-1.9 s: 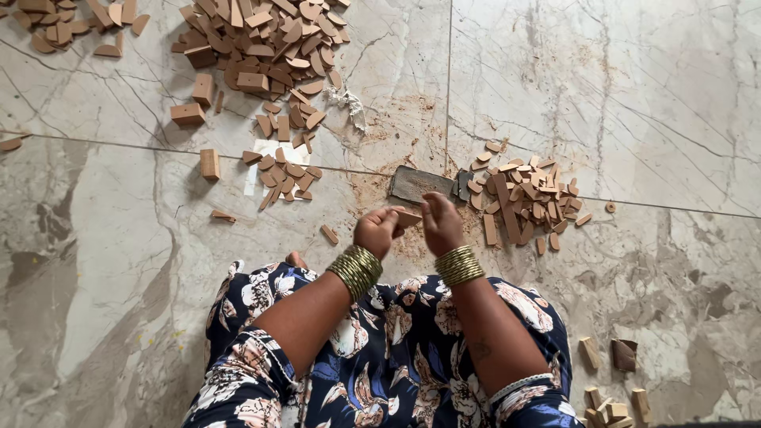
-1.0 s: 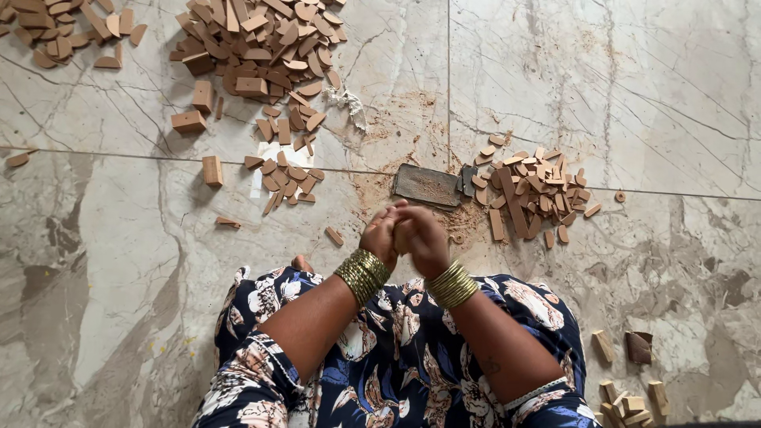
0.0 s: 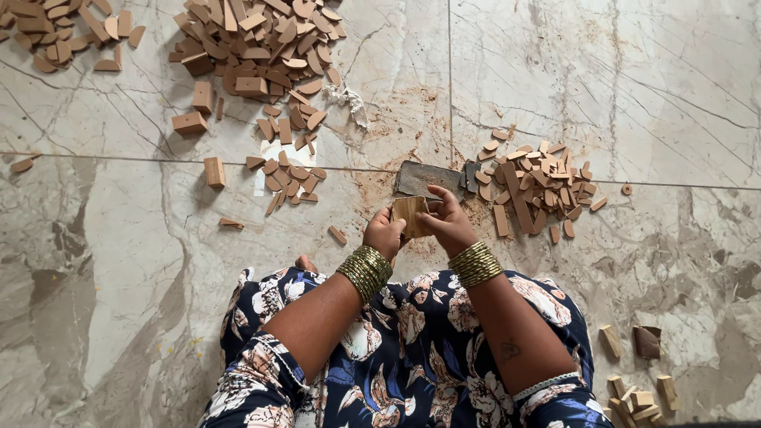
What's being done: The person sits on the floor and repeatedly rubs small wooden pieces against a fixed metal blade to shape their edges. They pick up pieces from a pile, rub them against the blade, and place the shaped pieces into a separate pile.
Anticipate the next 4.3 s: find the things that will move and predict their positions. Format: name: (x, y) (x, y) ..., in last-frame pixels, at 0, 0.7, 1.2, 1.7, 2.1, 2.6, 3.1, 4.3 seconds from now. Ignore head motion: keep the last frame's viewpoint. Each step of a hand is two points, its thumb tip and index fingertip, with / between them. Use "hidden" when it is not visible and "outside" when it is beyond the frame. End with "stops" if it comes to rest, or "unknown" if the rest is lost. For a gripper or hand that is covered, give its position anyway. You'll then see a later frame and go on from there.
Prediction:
small folded sandpaper piece: (410, 215) (413, 205) (434, 204) hidden hidden hidden hidden hidden
left hand: (403, 219)/(404, 206) (411, 232)/(422, 211) (402, 227)/(406, 207) (403, 221)/(407, 205) (402, 218)/(404, 199) (393, 210)/(399, 202) (396, 212)/(399, 205) (372, 195)/(390, 205)
right hand: (421, 215)/(427, 192) (419, 216)/(418, 192) (427, 213)/(431, 199) (432, 207)/(422, 184) (431, 215)/(419, 192) (402, 223)/(392, 200) (413, 223)/(394, 200) (389, 251)/(380, 214)

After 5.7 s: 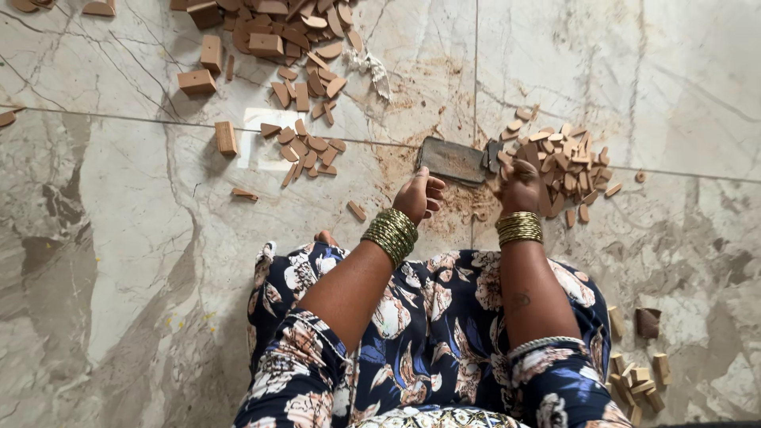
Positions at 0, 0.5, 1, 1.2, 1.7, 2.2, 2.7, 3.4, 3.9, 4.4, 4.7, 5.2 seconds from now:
small folded sandpaper piece: hidden hidden hidden hidden (483, 208) (465, 208) (428, 206) (439, 191) (435, 196) (418, 200) (431, 197) (432, 199)
small curved wooden piece: hidden hidden hidden hidden (474, 199) hidden hidden (416, 198) (423, 207) (421, 210) (419, 211) (422, 205)
left hand: (423, 169)/(442, 189) (484, 172)/(495, 179) (494, 173)/(495, 180) (488, 175)/(488, 178) (461, 192)/(464, 195) (446, 213)/(447, 223) (416, 206)/(423, 219) (408, 191)/(413, 206) (416, 200)/(414, 220) (407, 205)/(414, 217) (419, 207)/(410, 219) (426, 210)/(417, 221)
right hand: (507, 167)/(513, 156) (420, 192)/(424, 161) (356, 197)/(338, 181) (364, 208)/(352, 190) (467, 219)/(466, 201) (454, 205)/(461, 185) (425, 215)/(424, 184) (448, 180)/(434, 170) (444, 180)/(433, 175) (429, 192)/(420, 187) (436, 187)/(424, 183) (442, 186)/(429, 180)

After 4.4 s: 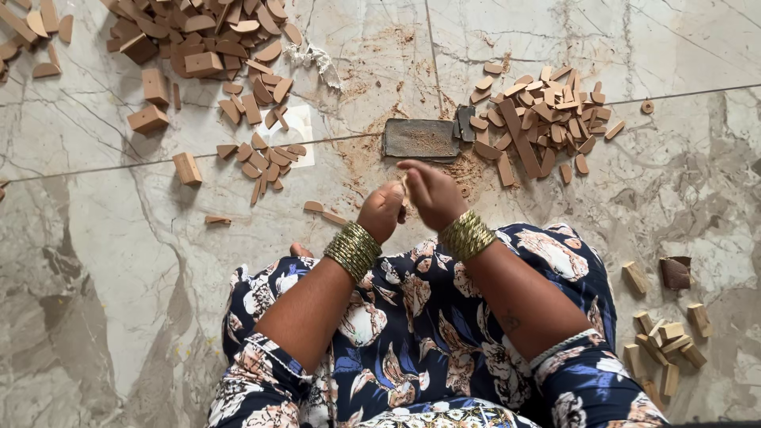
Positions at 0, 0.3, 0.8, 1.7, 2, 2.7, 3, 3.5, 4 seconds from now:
small folded sandpaper piece: (404, 182) (419, 175) (421, 177) (422, 182) (407, 186) (414, 175) (417, 171) hidden hidden
small curved wooden piece: (409, 191) (409, 192) (410, 186) (410, 174) (401, 175) (413, 184) (406, 183) hidden hidden
left hand: (397, 188)/(407, 199) (407, 189)/(402, 202) (414, 191)/(409, 204) (404, 181)/(403, 172) (401, 182)/(402, 179) (406, 192)/(408, 190) (406, 188)/(404, 187) (415, 190)/(414, 177) (456, 182)/(461, 176)
right hand: (412, 172)/(405, 167) (421, 164)/(409, 161) (427, 161)/(414, 157) (423, 161)/(421, 157) (414, 171)/(406, 163) (422, 164)/(424, 156) (412, 173)/(413, 162) (516, 110)/(527, 106) (423, 185)/(423, 167)

